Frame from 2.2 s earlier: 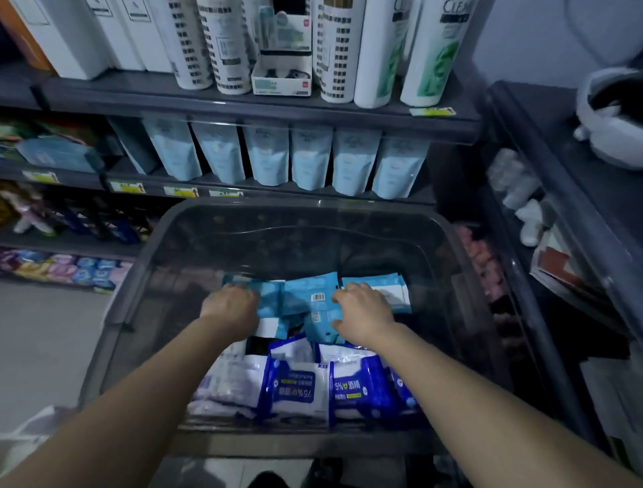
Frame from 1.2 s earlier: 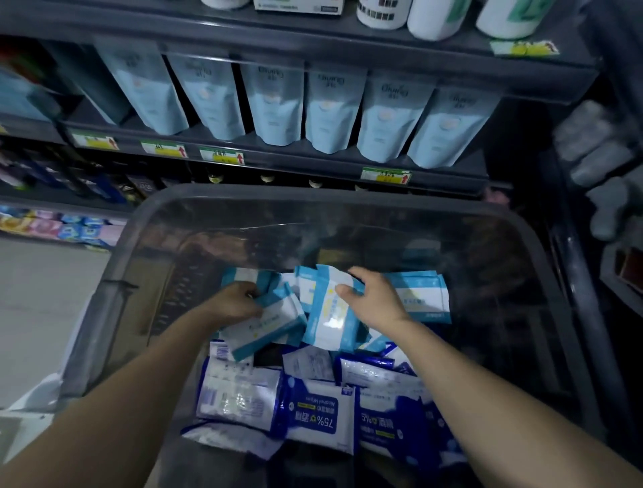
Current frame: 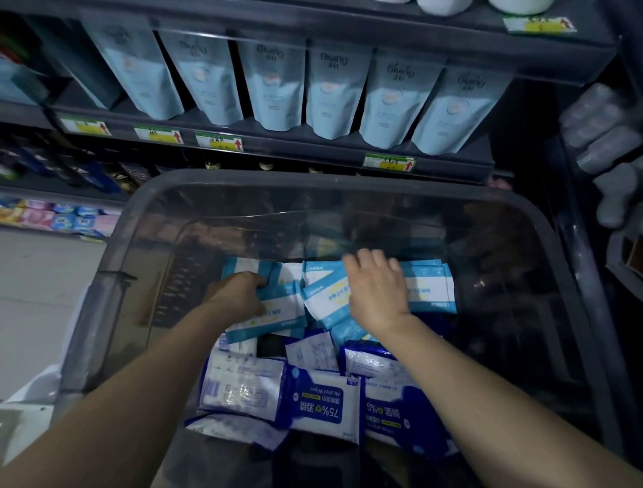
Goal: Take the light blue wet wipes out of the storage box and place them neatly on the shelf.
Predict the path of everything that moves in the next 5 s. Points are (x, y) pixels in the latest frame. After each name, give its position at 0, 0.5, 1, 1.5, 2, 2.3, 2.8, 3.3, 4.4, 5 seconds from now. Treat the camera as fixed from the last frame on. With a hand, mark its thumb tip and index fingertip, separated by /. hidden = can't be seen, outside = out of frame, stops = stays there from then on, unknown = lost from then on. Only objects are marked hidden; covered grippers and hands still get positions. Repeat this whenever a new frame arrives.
light blue wet wipe packs: (267, 313) (268, 303) (288, 328) (282, 291) (300, 297) (306, 288) (392, 344) hidden hidden hidden
light blue wet wipe packs: (334, 296) (331, 292) (338, 312) (344, 304) (348, 307) (361, 299) (486, 372) hidden hidden hidden
left hand: (262, 308)/(263, 280) (267, 301)/(256, 289) (274, 311)/(303, 282) (276, 281)/(260, 288) (300, 307)/(280, 307) (306, 295)/(294, 286) (389, 322)/(377, 306) outside unknown
right hand: (362, 295)/(351, 264) (326, 285)/(336, 266) (318, 295)/(341, 272) (331, 282)/(352, 267) (345, 303)/(358, 278) (355, 289)/(366, 267) (478, 343)/(505, 366) unknown

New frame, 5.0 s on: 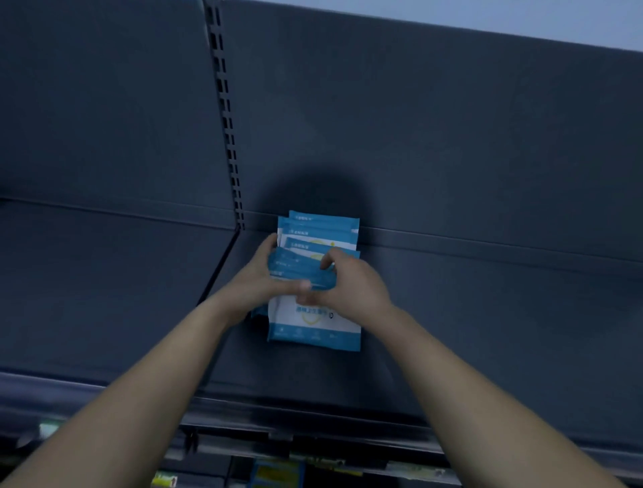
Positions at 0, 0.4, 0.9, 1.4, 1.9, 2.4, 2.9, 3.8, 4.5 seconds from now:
light blue wet wipe packs: (286, 287) (306, 276) (297, 288) stops
light blue wet wipe packs: (315, 310) (310, 310) (294, 321) (296, 327) stops
left hand: (307, 288)/(297, 244) (303, 322)/(270, 249) (247, 348)/(216, 287) outside unknown
right hand: (299, 296)/(323, 265) (319, 341)/(342, 258) (300, 316)/(307, 264) outside unknown

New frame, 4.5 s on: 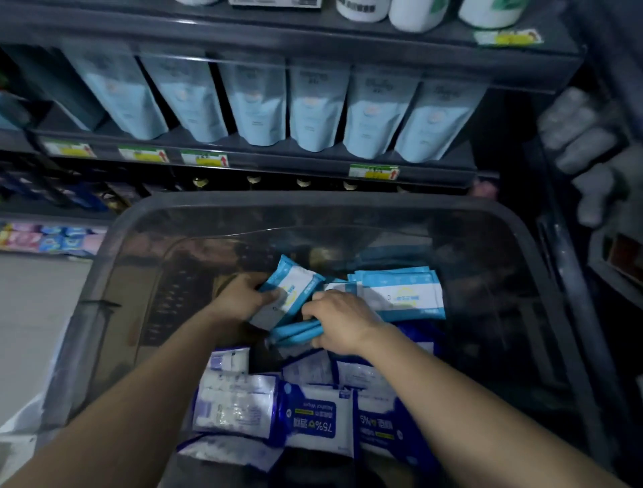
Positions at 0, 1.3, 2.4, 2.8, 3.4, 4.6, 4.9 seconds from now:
light blue wet wipe packs: (286, 293) (401, 280) outside hidden hidden hidden hidden
light blue wet wipe packs: (299, 334) (384, 332) outside hidden hidden hidden hidden
left hand: (279, 291)/(280, 286) (390, 294)/(397, 269) outside unknown
right hand: (311, 336)/(304, 317) (397, 348)/(402, 322) outside unknown

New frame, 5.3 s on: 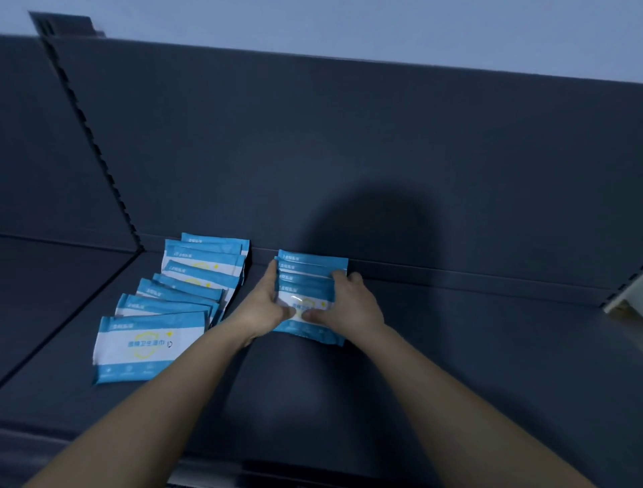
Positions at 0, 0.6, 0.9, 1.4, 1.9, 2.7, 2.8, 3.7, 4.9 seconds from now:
left hand: (292, 314)/(289, 264) (127, 338)/(117, 306) outside unknown
right hand: (300, 314)/(331, 274) (192, 330)/(198, 291) outside unknown

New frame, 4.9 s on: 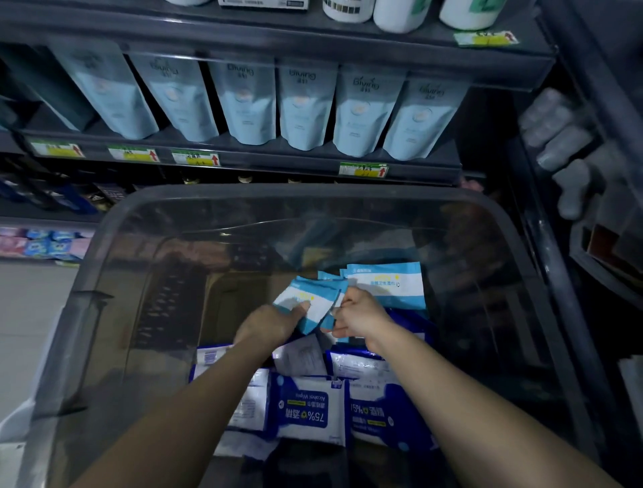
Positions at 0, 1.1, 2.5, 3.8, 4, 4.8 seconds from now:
light blue wet wipe packs: (305, 303) (277, 345) (312, 324) hidden hidden hidden
light blue wet wipe packs: (339, 305) (337, 298) (374, 285) hidden hidden hidden
left hand: (307, 303)/(284, 326) (287, 344)/(280, 332) (327, 309)/(313, 301) unknown
right hand: (336, 313)/(325, 299) (316, 322)/(329, 328) (375, 290)/(393, 274) unknown

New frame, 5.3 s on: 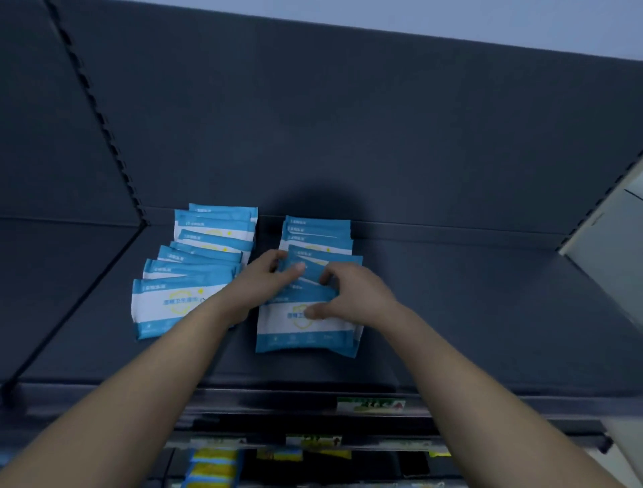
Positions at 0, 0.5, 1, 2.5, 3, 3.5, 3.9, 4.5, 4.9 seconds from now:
light blue wet wipe packs: (306, 277) (316, 278) (318, 297) hidden hidden hidden hidden hidden hidden
light blue wet wipe packs: (306, 318) (312, 322) (319, 333) hidden hidden hidden hidden hidden hidden
left hand: (307, 267)/(293, 251) (301, 322)/(279, 268) (10, 454)/outside unknown
right hand: (302, 312)/(320, 279) (317, 329)/(330, 277) (119, 389)/(119, 344) outside outside outside outside outside outside

